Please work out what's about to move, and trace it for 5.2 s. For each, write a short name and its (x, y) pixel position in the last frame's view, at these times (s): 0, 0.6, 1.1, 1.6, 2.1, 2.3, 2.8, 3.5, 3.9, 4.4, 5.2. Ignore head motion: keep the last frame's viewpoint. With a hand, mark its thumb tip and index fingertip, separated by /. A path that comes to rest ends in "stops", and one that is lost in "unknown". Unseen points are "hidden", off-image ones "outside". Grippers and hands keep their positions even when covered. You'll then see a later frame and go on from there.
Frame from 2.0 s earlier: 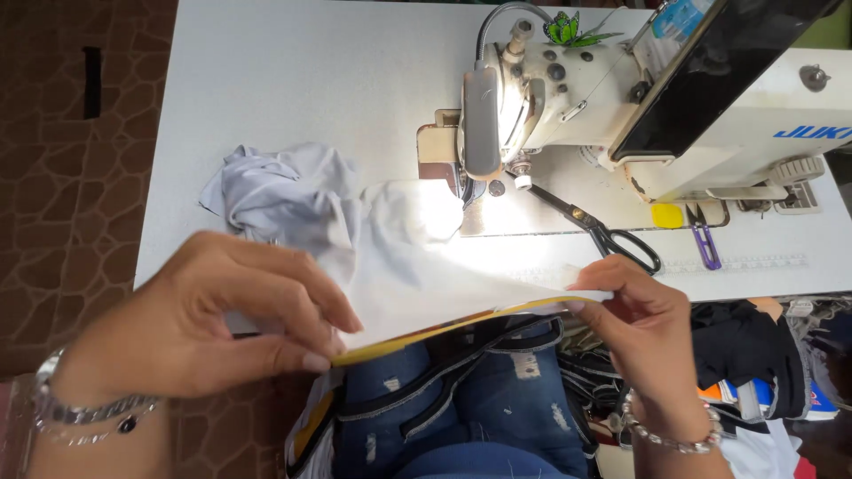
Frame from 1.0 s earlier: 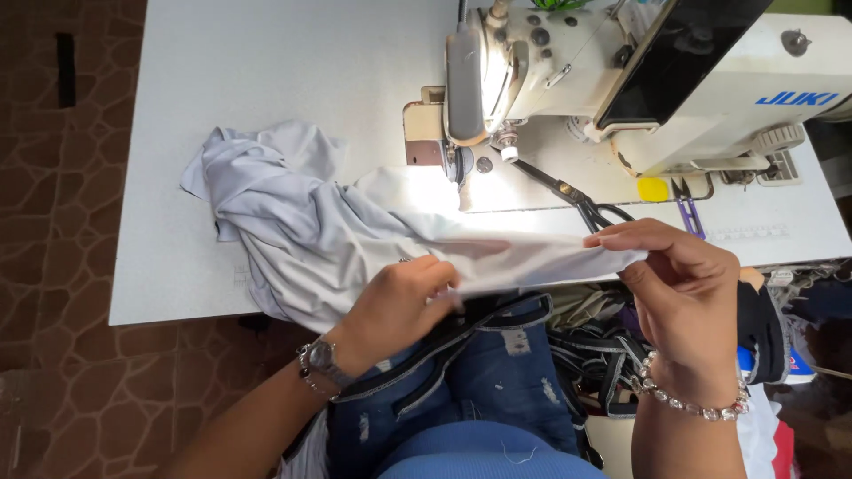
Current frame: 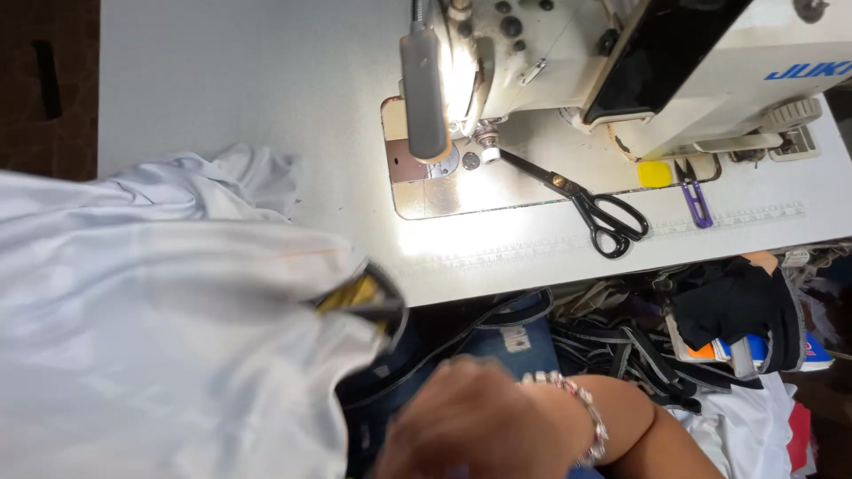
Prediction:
white and yellow jersey: (173, 313) (271, 229) (272, 226) (291, 185) (296, 186) (294, 197) (292, 196) (286, 199) (293, 189) (292, 201) (290, 211)
purple thread snips: (694, 196) (694, 196) (694, 196) (694, 196) (694, 196) (694, 196) (685, 195) (540, 241) (652, 199) (662, 207) (662, 207)
left hand: (77, 160)/(92, 135) (370, 132)/(387, 110) (417, 205)/(411, 173) (441, 204)/(449, 127) (417, 210)/(425, 191) (449, 259)/(465, 252) (463, 248)/(464, 250) (464, 251)/(466, 253) (407, 209)/(410, 207) (424, 201)/(435, 183) (432, 211)/(410, 138)
right hand: outside (442, 276)/(448, 289) (462, 250)/(455, 245) (487, 256)/(477, 265) (480, 249)/(473, 236) (556, 215)/(551, 214) (693, 203)/(688, 189) (522, 241)/(528, 233) (627, 197)/(644, 175) (463, 255)/(453, 251) (457, 266)/(447, 257)

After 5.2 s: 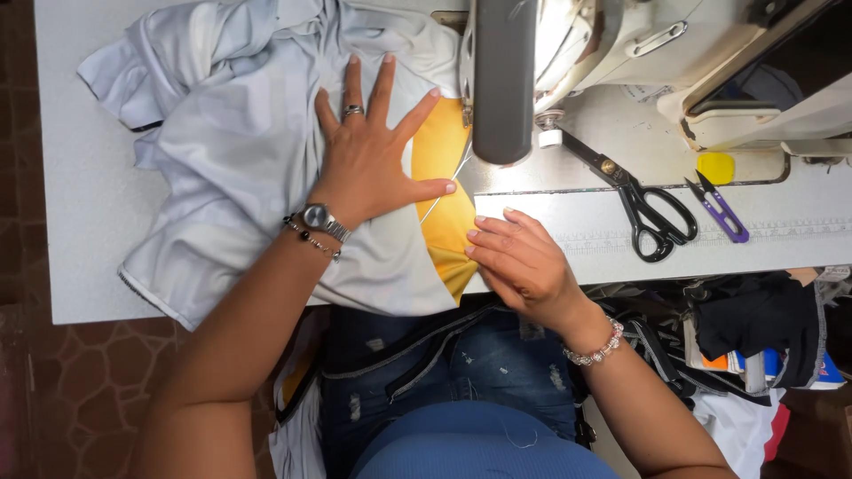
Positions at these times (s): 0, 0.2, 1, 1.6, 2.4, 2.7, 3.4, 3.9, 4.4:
black trim strip with gray edge: (433, 335) (433, 335) (433, 335) (433, 335) (435, 376) (477, 333) (461, 227) (459, 218) (455, 241)
left hand: (453, 188)/(436, 92) (453, 165)/(449, 98) (464, 170)/(457, 123) (419, 395)/(434, 385) (423, 374)/(420, 368) (426, 363)/(427, 351) (445, 190)/(423, 130) (469, 161)/(445, 139) (448, 147)/(442, 125)
right hand: (479, 262)/(469, 252) (564, 220)/(554, 212) outside (647, 318)/(640, 304) (438, 392)/(422, 364) (542, 338)/(539, 326) (481, 290)/(470, 262) (471, 247)/(458, 246) (468, 239)/(455, 240)

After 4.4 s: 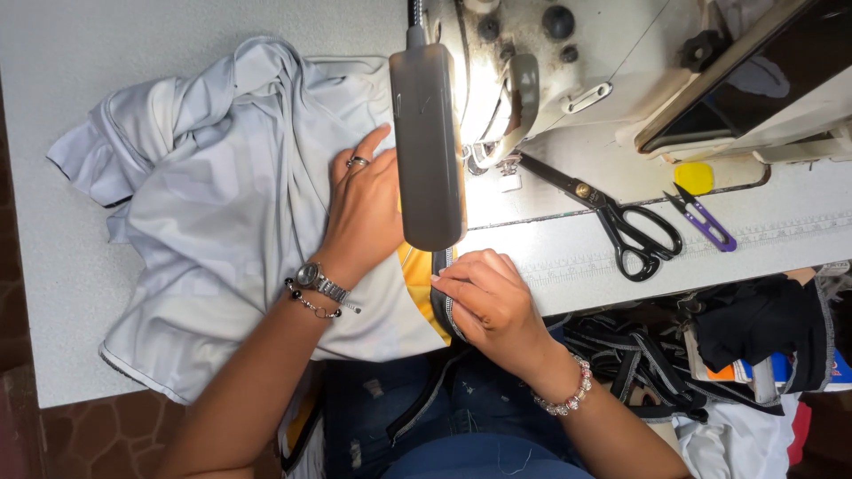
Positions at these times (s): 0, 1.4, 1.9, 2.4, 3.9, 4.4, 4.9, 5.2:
white and yellow jersey: (260, 213) (258, 204) (260, 201) (264, 201) (261, 195) (258, 197) (263, 194) (261, 188)
black trim strip with gray edge: (442, 286) (446, 245) (448, 238) (447, 242) (449, 284) (443, 270) (434, 238) (456, 218)
left hand: (425, 192)/(417, 171) (445, 194)/(430, 113) (439, 190)/(422, 118) (440, 188)/(419, 112) (437, 283)/(431, 263) (426, 283)/(443, 254) (418, 269)/(436, 238) (391, 235)/(400, 201)
right hand: (452, 288)/(439, 290) (596, 213)/(573, 207) (708, 195)/(766, 159) (734, 190)/(718, 177) (442, 290)/(440, 283) (441, 289)/(437, 280) (440, 274)/(433, 263) (498, 247)/(478, 229)

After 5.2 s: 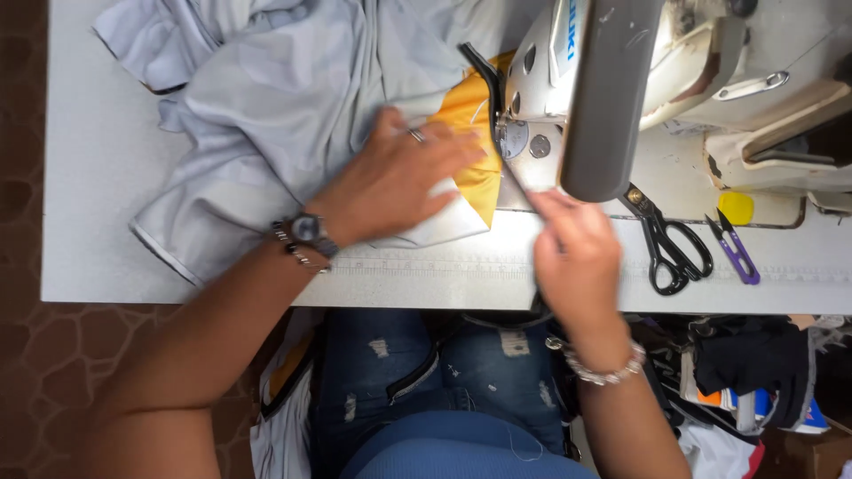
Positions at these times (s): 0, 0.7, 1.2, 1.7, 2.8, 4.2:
white and yellow jersey: (300, 120) (329, 166) (333, 162) (332, 160) (321, 125) (304, 103)
black trim strip with gray edge: (519, 186) (533, 227) (516, 242) (516, 239) (533, 198) (504, 218)
left hand: (450, 190)/(468, 157) (491, 221)/(505, 182) (498, 240)/(492, 188) (492, 240)/(490, 203) (484, 235)/(503, 199) (465, 170)/(486, 151)
right hand: (553, 225)/(539, 203) (535, 253)/(540, 232) (508, 242)/(504, 226) (520, 243)/(513, 240) (553, 236)/(548, 219) (555, 206)/(566, 189)

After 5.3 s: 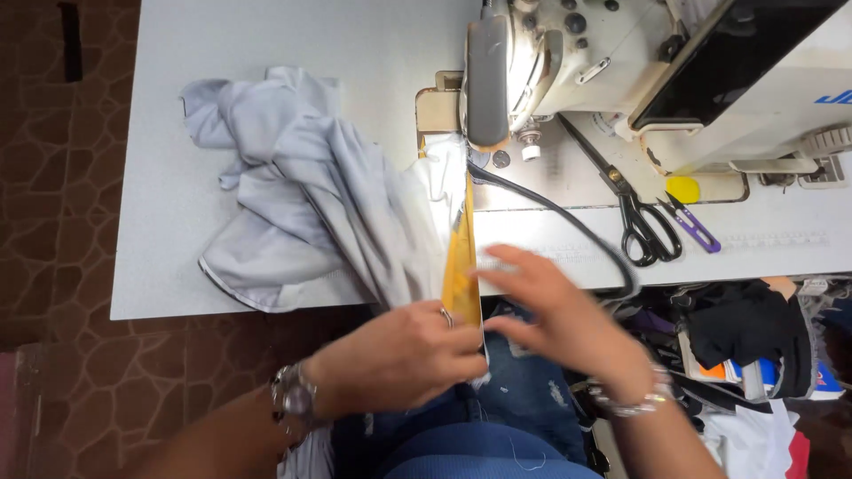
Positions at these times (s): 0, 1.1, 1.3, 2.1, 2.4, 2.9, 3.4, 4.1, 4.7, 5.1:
white and yellow jersey: (333, 206) (312, 231) (284, 212) (297, 208) (289, 200) (306, 202) (302, 201) (305, 182) (302, 187) (280, 172)
black trim strip with gray edge: (566, 213) (566, 213) (566, 213) (566, 213) (530, 219) (485, 234) (474, 234) (486, 236) (477, 237) (516, 263)
left hand: (458, 370)/(461, 363) (150, 199)/(139, 134) (394, 252)/(428, 235) (463, 236)/(468, 208) (463, 230)/(470, 200) (462, 225)/(468, 201) (460, 229)/(473, 197) (462, 219)/(474, 192) (456, 227)/(469, 198) (423, 191)/(442, 161)
right hand: (498, 321)/(487, 279) (500, 302)/(497, 300) (499, 301)/(496, 302) (500, 251)/(504, 235) (507, 216)/(511, 212) (480, 240)/(480, 236) (485, 245)/(477, 239) (489, 238)/(484, 225) (479, 247)/(475, 233) (528, 211)/(527, 219)

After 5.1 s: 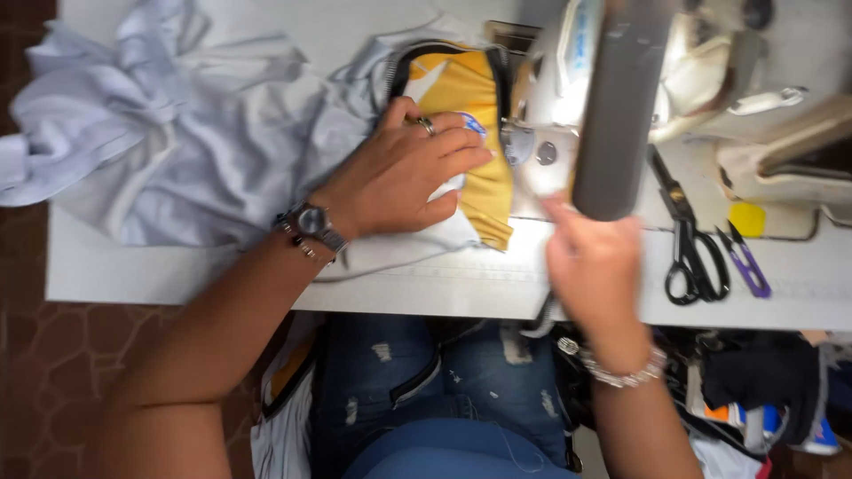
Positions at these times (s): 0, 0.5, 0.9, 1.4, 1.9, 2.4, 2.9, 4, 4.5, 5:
white and yellow jersey: (266, 146) (253, 142) (296, 170) (291, 175) (297, 175) (301, 179) (289, 176) (273, 212) stops
purple thread snips: (744, 262) (744, 262) (744, 262) (723, 268) (547, 303) (501, 272) (631, 259) (785, 283) stops
black trim strip with gray edge: (543, 286) (601, 218) stops
left hand: (451, 194)/(481, 157) (401, 178)/(394, 178) (456, 289)/(501, 271) (499, 278)/(507, 254) (490, 259)/(491, 258) (482, 245)/(475, 249) (490, 298)/(481, 301) (469, 325)/(467, 315) (456, 309)/(469, 290) (454, 312)/(471, 286)
right hand: (570, 229)/(568, 239) (521, 284)/(526, 254) (699, 256)/(696, 239) (748, 278)/(733, 268) (536, 318)/(545, 309) (499, 278)/(512, 289) (620, 260)/(616, 258) (494, 351)/(491, 348) (473, 349)/(473, 352) (487, 358)/(489, 363)

